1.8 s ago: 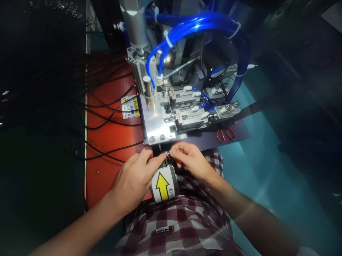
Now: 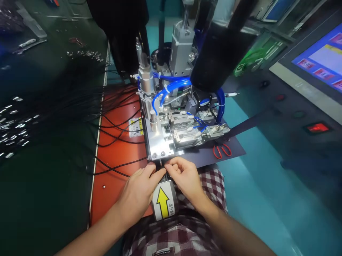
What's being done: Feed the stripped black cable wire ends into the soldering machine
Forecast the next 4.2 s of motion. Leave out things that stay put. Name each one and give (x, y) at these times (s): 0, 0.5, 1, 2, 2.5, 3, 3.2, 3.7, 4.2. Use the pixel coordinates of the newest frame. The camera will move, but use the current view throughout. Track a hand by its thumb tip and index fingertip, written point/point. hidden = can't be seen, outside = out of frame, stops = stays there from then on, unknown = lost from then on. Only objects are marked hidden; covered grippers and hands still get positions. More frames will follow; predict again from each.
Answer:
black cable with stripped wire ends: (113, 170) (113, 170) (113, 170) (114, 168) (109, 168) (109, 169) (106, 171) (108, 164) hidden
left hand: (153, 178)/(165, 170) (153, 178)/(165, 171) (155, 178)/(165, 171) (155, 180)/(166, 171) (147, 182)/(160, 172) (127, 197)/(144, 178) (126, 201)/(143, 179) (95, 205)/(119, 188) (119, 227)/(131, 218)
right hand: (167, 165)/(167, 170) (169, 165)/(171, 172) (172, 171)/(173, 177) (168, 163)/(171, 172) (168, 164)/(171, 172) (176, 163)/(173, 173) (182, 169)/(181, 177) (189, 176)/(191, 185) (205, 176)/(182, 181)

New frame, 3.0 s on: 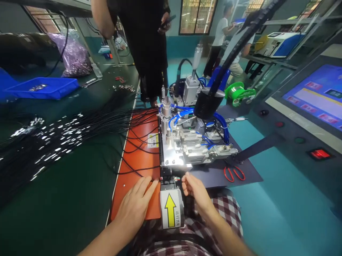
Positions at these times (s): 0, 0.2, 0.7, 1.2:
left hand: (142, 195)/(157, 182) (141, 199)/(156, 183) (121, 193)/(138, 185) (138, 210)/(147, 207)
right hand: (185, 172)/(183, 182) (190, 179)/(189, 188) (197, 187)/(199, 197) (209, 184)/(189, 187)

